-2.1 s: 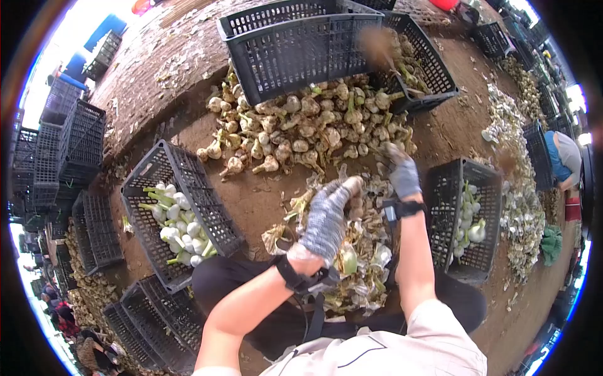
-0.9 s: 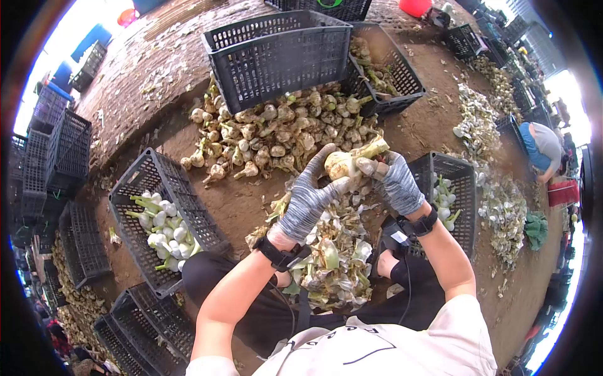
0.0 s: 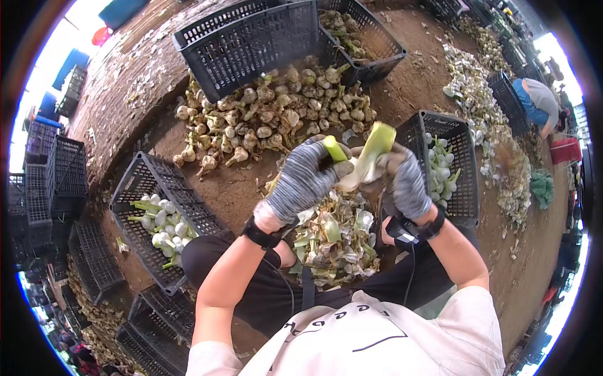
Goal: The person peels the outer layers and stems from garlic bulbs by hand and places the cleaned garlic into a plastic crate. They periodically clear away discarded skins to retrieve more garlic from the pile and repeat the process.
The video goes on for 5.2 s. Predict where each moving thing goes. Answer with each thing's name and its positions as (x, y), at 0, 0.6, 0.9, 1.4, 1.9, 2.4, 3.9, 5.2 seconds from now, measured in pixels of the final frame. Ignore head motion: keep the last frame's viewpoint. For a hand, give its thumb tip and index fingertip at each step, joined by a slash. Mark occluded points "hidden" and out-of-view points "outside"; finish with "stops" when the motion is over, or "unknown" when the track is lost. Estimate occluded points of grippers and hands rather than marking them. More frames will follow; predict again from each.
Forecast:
garlic bulb with green stem: (343, 172) (328, 140) (344, 155) (348, 173) (341, 176) (341, 165) (444, 151) (449, 166)
left hand: (352, 170)/(347, 157) (306, 137)/(317, 131) (322, 149)/(323, 129) (348, 161)/(349, 135) (327, 156)/(337, 135) (327, 156)/(339, 151) (329, 157)/(329, 152) (316, 115)/(294, 92)
right hand: (379, 158)/(369, 148) (363, 199)/(351, 185) (378, 177)/(370, 175) (377, 156)/(371, 156) (376, 173)/(364, 159) (371, 167)/(375, 156) (447, 156)/(432, 136) (322, 98)/(322, 102)

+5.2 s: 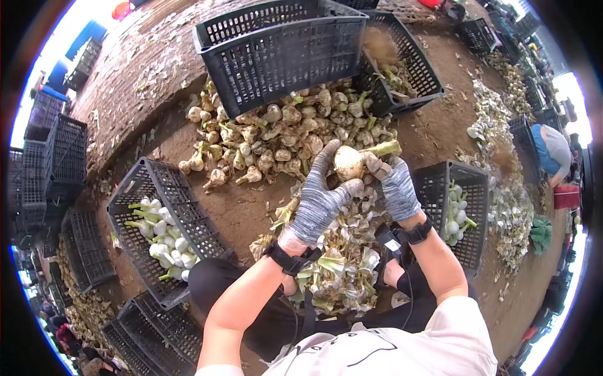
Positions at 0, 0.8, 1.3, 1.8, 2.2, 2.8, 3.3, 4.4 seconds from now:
garlic bulb with green stem: (349, 163) (373, 228) (394, 247) (407, 258) (388, 238) (388, 232) (368, 236) (376, 220)
left hand: (362, 185)/(339, 144) (372, 190)/(370, 201) (405, 254)/(406, 223) (407, 254)/(406, 235) (382, 220)/(389, 202) (388, 254)/(394, 204) (364, 203)/(376, 230) (358, 204)/(366, 203)
right hand: (369, 158)/(365, 158) (405, 233)/(403, 220) (424, 226)/(418, 217) (463, 234)/(443, 210) (397, 261)/(390, 240) (412, 232)/(403, 221) (398, 245)/(402, 225) (375, 285)/(369, 277)

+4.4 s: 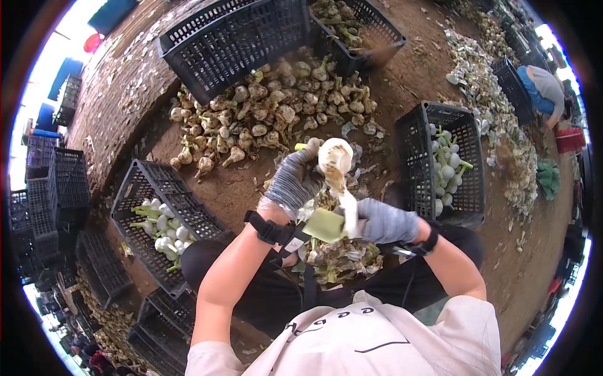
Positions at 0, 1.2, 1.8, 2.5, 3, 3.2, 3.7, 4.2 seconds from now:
garlic bulb with green stem: (335, 156) (410, 139) hidden hidden hidden hidden hidden hidden
garlic bulb with green stem: hidden hidden hidden (307, 130) (315, 147) (314, 153) (331, 164) (352, 194)
left hand: (312, 143)/(322, 142) (343, 161)/(343, 150) (322, 158)/(326, 158) (316, 143)/(295, 115) (315, 149)/(309, 125) (290, 132)/(319, 144) (334, 159)/(322, 140) (337, 184)/(341, 172)
right hand: (352, 225)/(346, 219) (431, 147)/(406, 124) (367, 103)/(374, 98) (323, 120)/(320, 120) (336, 141)/(337, 135) (338, 160)/(337, 145) (366, 167)/(358, 155) (362, 149)/(353, 145)

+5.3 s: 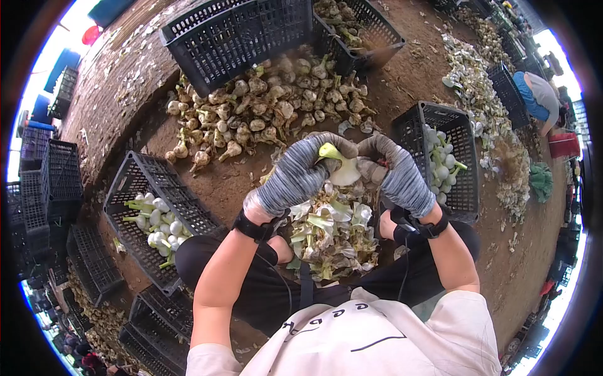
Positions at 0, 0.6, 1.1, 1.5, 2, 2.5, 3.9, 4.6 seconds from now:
garlic bulb with green stem: (345, 171) (329, 141) (327, 146) (332, 146) (430, 138) hidden hidden hidden
garlic bulb with green stem: hidden hidden hidden hidden hidden hidden (315, 134) (327, 163)
small red-handled knife: (381, 163) (371, 164) (363, 166) hidden hidden hidden hidden hidden
left hand: (341, 161)/(347, 149) (306, 139)/(308, 132) (305, 141)/(302, 136) (308, 139)/(309, 137) (326, 152)/(324, 146) (322, 148)/(322, 146) (289, 117)/(316, 118) (317, 130)/(336, 150)
right hand: (362, 162)/(358, 152) (361, 166)/(363, 144) (355, 153)/(357, 139) (359, 168)/(357, 163) (431, 145)/(415, 127) (368, 99)/(362, 105) (342, 158)/(336, 145) (355, 162)/(350, 146)

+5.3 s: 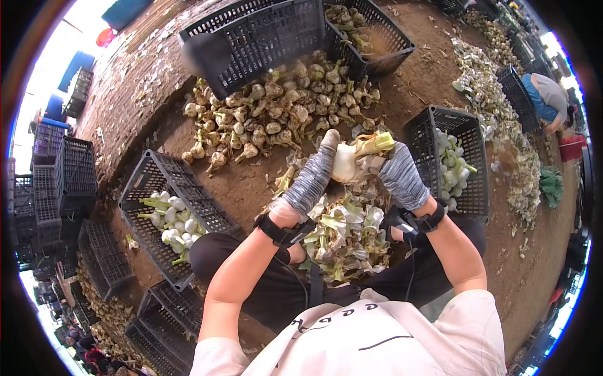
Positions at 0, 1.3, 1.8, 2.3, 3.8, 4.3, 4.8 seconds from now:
garlic bulb with green stem: (347, 164) (357, 168) (360, 151) (351, 152) (335, 143) (339, 153) (477, 155)
left hand: (336, 137)/(350, 167) (373, 185)/(359, 146) (349, 153)/(346, 144) (340, 158)/(341, 143) (314, 143)/(320, 132) (324, 147)/(324, 142) (332, 154)/(335, 152)
right hand: (366, 157)/(364, 148) (378, 151)/(376, 143) (392, 143)/(384, 139) (379, 167)/(371, 146) (406, 175)/(390, 175) (388, 135)/(382, 120) (440, 152)/(434, 133)

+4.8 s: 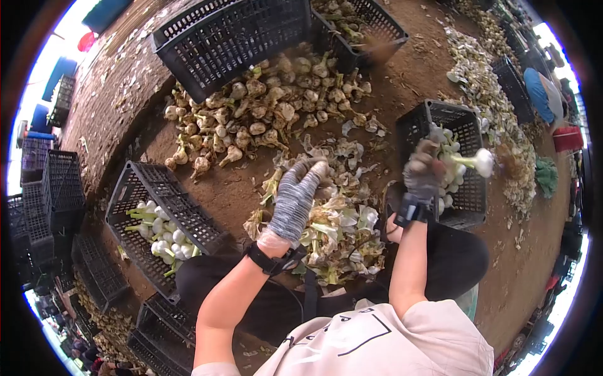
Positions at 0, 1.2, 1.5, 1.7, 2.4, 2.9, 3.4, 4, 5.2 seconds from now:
garlic bulb with green stem: (482, 163) (451, 208) stops
garlic bulb with green stem: hidden (321, 153) (328, 160) (326, 160) (320, 163) (305, 170) (312, 160) (323, 166) (331, 171)
left hand: (321, 167)/(324, 162) (334, 173)/(313, 134) (336, 183)/(318, 139) (335, 185)/(317, 138) (298, 146)/(317, 150) (288, 136)/(311, 158) (317, 153)/(303, 145) (328, 163)/(320, 153) (322, 163)/(338, 150)
right hand: (442, 159)/(436, 136) (340, 150)/(337, 135) (342, 152)/(336, 146) (343, 160)/(337, 148) (339, 170)/(338, 154) (331, 185)/(331, 170) (330, 177)/(329, 167) (345, 177)/(343, 163) (344, 169)/(343, 158)

